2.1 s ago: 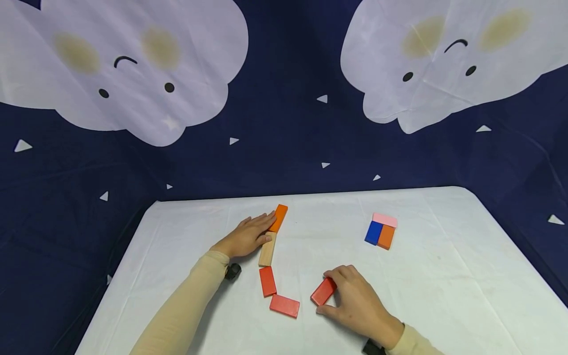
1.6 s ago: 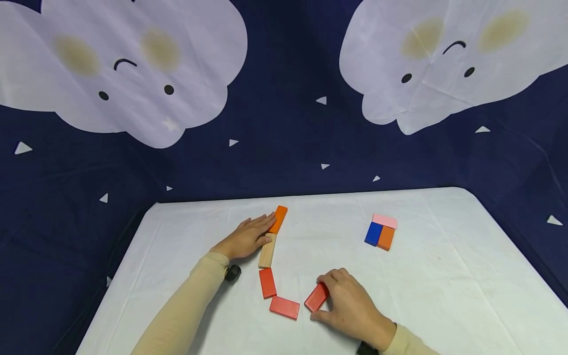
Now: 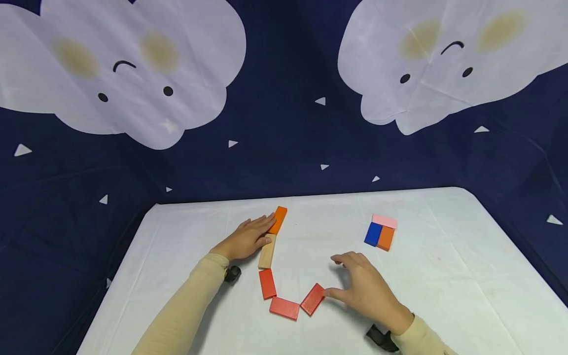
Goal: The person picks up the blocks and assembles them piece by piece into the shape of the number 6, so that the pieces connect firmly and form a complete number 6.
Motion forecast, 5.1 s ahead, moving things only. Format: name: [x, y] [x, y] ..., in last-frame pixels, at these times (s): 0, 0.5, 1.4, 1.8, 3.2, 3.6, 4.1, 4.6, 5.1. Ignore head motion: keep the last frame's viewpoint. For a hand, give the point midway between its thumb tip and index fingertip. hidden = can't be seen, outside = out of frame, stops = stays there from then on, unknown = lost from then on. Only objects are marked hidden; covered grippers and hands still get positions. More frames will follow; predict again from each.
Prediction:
right hand: [329, 277] [354, 254] [383, 234] [384, 237] [388, 242] [390, 242] [389, 241] [385, 242] [376, 244]

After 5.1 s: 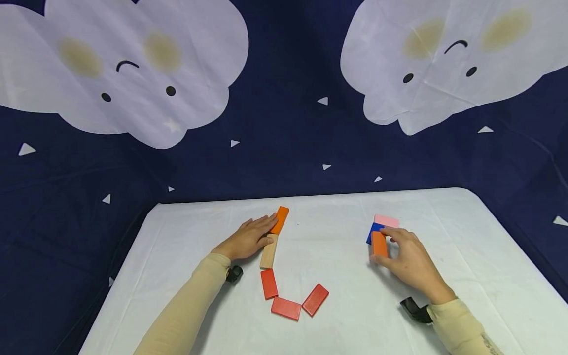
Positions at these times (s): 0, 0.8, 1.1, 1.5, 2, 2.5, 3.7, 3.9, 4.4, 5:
orange block: [379, 245] [359, 252] [352, 256] [343, 261] [335, 267] [332, 268] [330, 271] stops
right hand: [379, 245] [358, 252] [350, 256] [341, 262] [333, 267] [330, 270] [330, 273] [329, 274] [329, 276] [349, 253]

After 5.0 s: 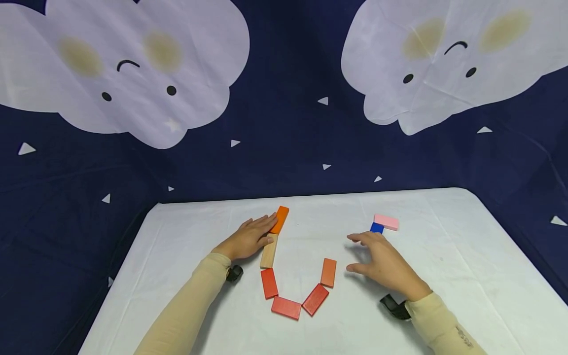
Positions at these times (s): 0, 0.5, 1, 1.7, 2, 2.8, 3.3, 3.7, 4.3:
blue block: [376, 229] [376, 229] [376, 229] [375, 231] [375, 232] [372, 237] [360, 237] [349, 238] [335, 240]
right hand: [349, 252] [369, 234] [374, 227] [373, 231] [372, 233] [370, 238] [358, 239] [346, 240] [333, 242]

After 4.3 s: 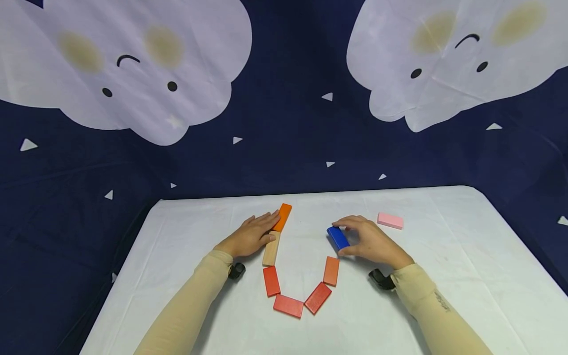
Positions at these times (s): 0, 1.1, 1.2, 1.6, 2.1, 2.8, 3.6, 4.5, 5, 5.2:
blue block: [338, 239] [324, 244] stops
right hand: [336, 240] [322, 245] [322, 245] [321, 246] [322, 244] [324, 240] [351, 224] [383, 219] stops

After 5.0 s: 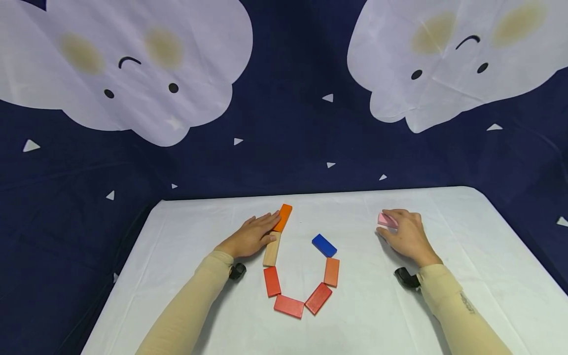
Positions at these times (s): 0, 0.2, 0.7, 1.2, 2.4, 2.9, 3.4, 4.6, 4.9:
pink block: [388, 221] [387, 221] [387, 221] [388, 220] [359, 224] [346, 228] [333, 233] [301, 247] [297, 250]
right hand: [383, 220] [384, 221] [387, 221] [390, 221] [360, 224] [347, 229] [333, 234] [300, 250] [296, 252]

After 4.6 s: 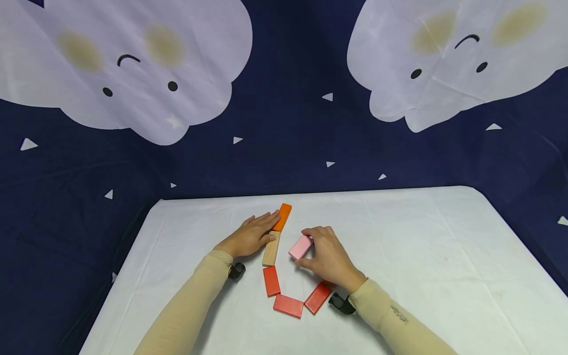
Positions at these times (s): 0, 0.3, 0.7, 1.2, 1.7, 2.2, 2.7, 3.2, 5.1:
pink block: [300, 247] [296, 249] [291, 253] [286, 257] stops
right hand: [300, 249] [295, 251] [290, 255] [287, 261] [285, 263] [296, 249] [317, 232] [323, 236] [319, 243]

